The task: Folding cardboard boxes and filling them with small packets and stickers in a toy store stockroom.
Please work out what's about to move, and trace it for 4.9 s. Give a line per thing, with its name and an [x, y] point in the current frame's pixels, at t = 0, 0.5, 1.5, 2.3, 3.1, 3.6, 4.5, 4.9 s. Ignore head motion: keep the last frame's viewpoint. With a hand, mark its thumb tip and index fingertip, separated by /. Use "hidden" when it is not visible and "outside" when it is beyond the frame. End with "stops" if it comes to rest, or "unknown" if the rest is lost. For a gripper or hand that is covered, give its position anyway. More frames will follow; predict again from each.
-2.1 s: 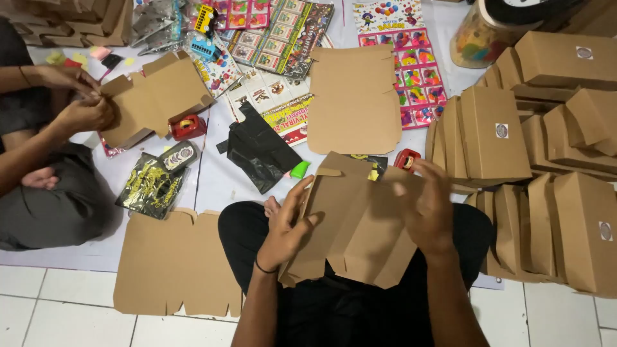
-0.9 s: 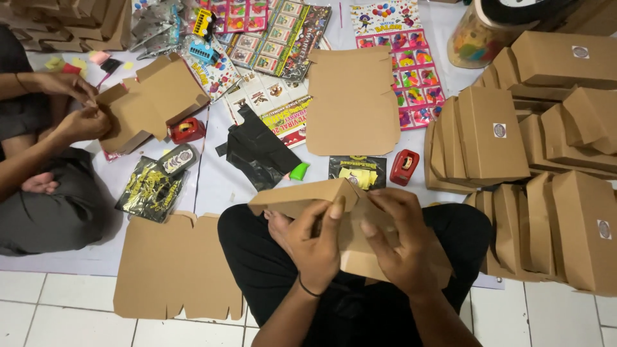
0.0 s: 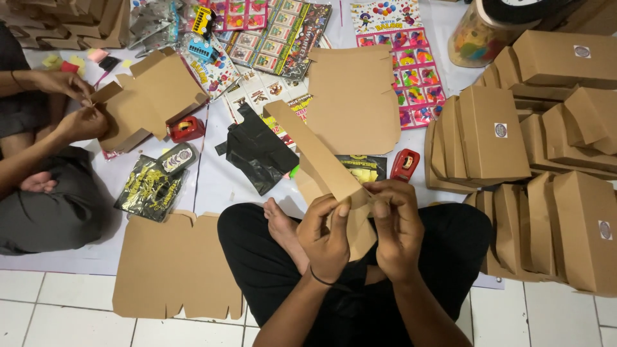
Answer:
brown cardboard box blank: [328, 183] [329, 189] [326, 184] [318, 180] [306, 190] [308, 182] [328, 187] [323, 190]
left hand: [343, 203]/[344, 199] [344, 204]/[344, 204] [344, 204]/[346, 206] [342, 209]/[346, 189] [347, 220]/[350, 203] [345, 221]/[350, 203] [312, 196]/[315, 189] [299, 195]/[287, 175]
right hand: [379, 203]/[370, 202] [364, 200]/[360, 198] [355, 201]/[354, 199] [360, 214]/[358, 204] [357, 224]/[355, 218] [352, 235]/[356, 215] [356, 214]/[358, 187] [355, 230]/[362, 191]

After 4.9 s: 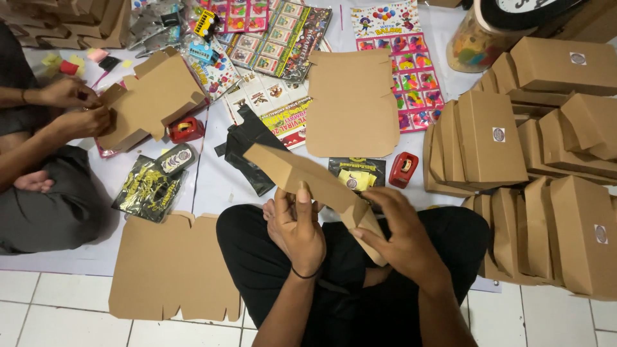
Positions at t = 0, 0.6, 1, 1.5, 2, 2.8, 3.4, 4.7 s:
brown cardboard box blank: [323, 191] [325, 192] [322, 187] [318, 187] [327, 192] [313, 191] [298, 205] [297, 214]
left hand: [299, 196]/[288, 177] [321, 199]/[314, 191] [326, 204]/[332, 192] [322, 200]/[316, 189] [328, 201]/[322, 188] [339, 209]/[339, 202] [351, 217]/[348, 210] [346, 218]/[344, 208]
right hand: [354, 231]/[361, 193] [342, 214]/[366, 183] [342, 209]/[365, 178] [349, 213]/[354, 189] [363, 202]/[360, 203] [361, 200]/[356, 206] [354, 203]/[352, 201] [353, 204]/[352, 206]

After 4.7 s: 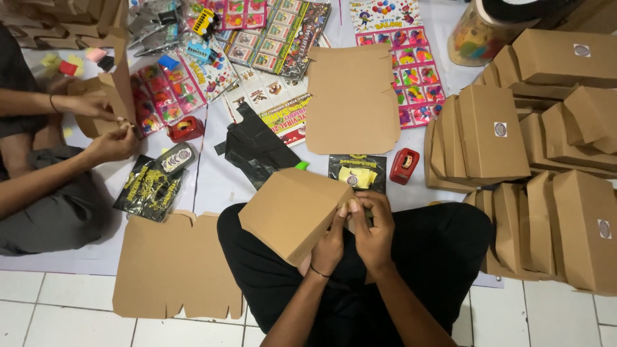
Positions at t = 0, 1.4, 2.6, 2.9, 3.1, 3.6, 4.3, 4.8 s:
brown cardboard box blank: [297, 212] [309, 182] [302, 179] [303, 184] [306, 185] [299, 197] [295, 198] [290, 213]
left hand: [347, 215]/[345, 205] [339, 203]/[345, 195] [347, 201]/[348, 194] [350, 202]/[351, 194] [345, 204]/[351, 200] [344, 209]/[349, 203] [349, 220]/[349, 203] [346, 216]/[346, 205]
right hand: [354, 202]/[353, 203] [356, 198]/[353, 192] [357, 196]/[360, 186] [362, 194]/[364, 188] [358, 196]/[360, 193] [353, 199]/[356, 194] stops

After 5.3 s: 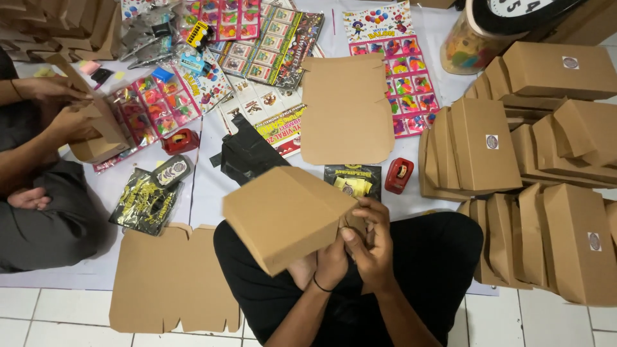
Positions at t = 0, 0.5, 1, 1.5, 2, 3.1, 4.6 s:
brown cardboard box blank: [289, 217] [297, 219] [315, 195] [308, 199] [304, 201] [312, 199] [312, 196]
left hand: [344, 234]/[348, 222] [329, 241]/[339, 230] [322, 214]/[322, 197] [330, 215]/[325, 197] [334, 216]/[322, 190] [349, 227]/[340, 210] [350, 228]/[343, 216]
right hand: [345, 234]/[354, 212] [347, 231]/[343, 210] [359, 235]/[360, 209] [348, 237]/[356, 210] [349, 229]/[355, 213] [351, 228]/[354, 217] [353, 220]/[349, 216]

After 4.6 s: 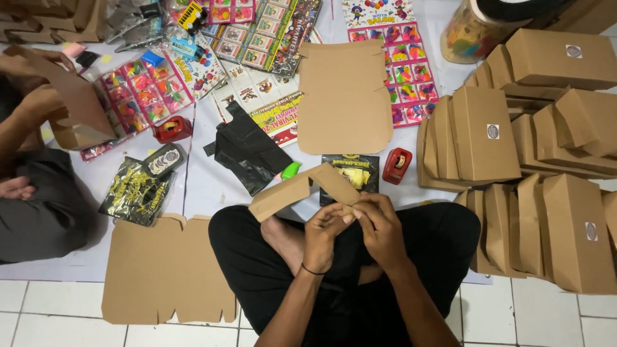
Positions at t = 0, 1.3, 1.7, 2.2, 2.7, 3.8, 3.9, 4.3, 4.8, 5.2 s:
brown cardboard box blank: [313, 186] [310, 182] [311, 182] [310, 182] [307, 182] [302, 187] [302, 185] [288, 179] [297, 187] [312, 185]
left hand: [351, 219]/[344, 206] [341, 216]/[336, 196] [341, 217]/[337, 198] [335, 211]/[339, 198] [338, 216]/[335, 197] [315, 207]/[301, 193] [355, 225]/[339, 199] [325, 203]/[328, 190] [332, 217]/[324, 193] [327, 206]/[327, 207]
right hand: [355, 211]/[351, 207] [345, 212]/[346, 207] [346, 211]/[344, 209] [342, 215]/[345, 203] [340, 212]/[342, 200] [366, 199]/[364, 181] [360, 198]/[361, 181] [350, 203]/[354, 184] [350, 208]/[346, 195] [350, 203]/[343, 198]

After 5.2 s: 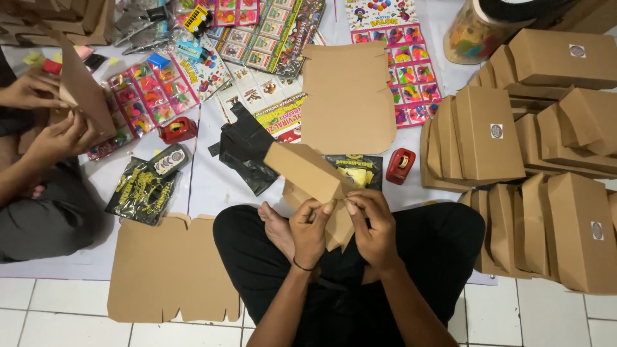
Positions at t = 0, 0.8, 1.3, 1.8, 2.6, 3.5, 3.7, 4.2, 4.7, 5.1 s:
brown cardboard box blank: [313, 185] [319, 184] [319, 184] [324, 182] [322, 189] [327, 184] [321, 187] [318, 190] [313, 190] [321, 188]
left hand: [329, 206]/[329, 207] [333, 202]/[335, 209] [333, 203]/[336, 211] [330, 207]/[338, 206] [337, 220]/[336, 198] [309, 196]/[307, 191] [316, 195]/[310, 189] [344, 228]/[341, 211] [329, 209]/[334, 212] [333, 210]/[335, 206]
right hand: [351, 203]/[344, 198] [346, 206]/[343, 207] [348, 205]/[341, 203] [349, 203]/[344, 199] [337, 221]/[347, 198] [333, 220]/[349, 185] [335, 220]/[343, 192] [342, 213]/[345, 201] [350, 209]/[344, 207] [351, 206]/[347, 202]

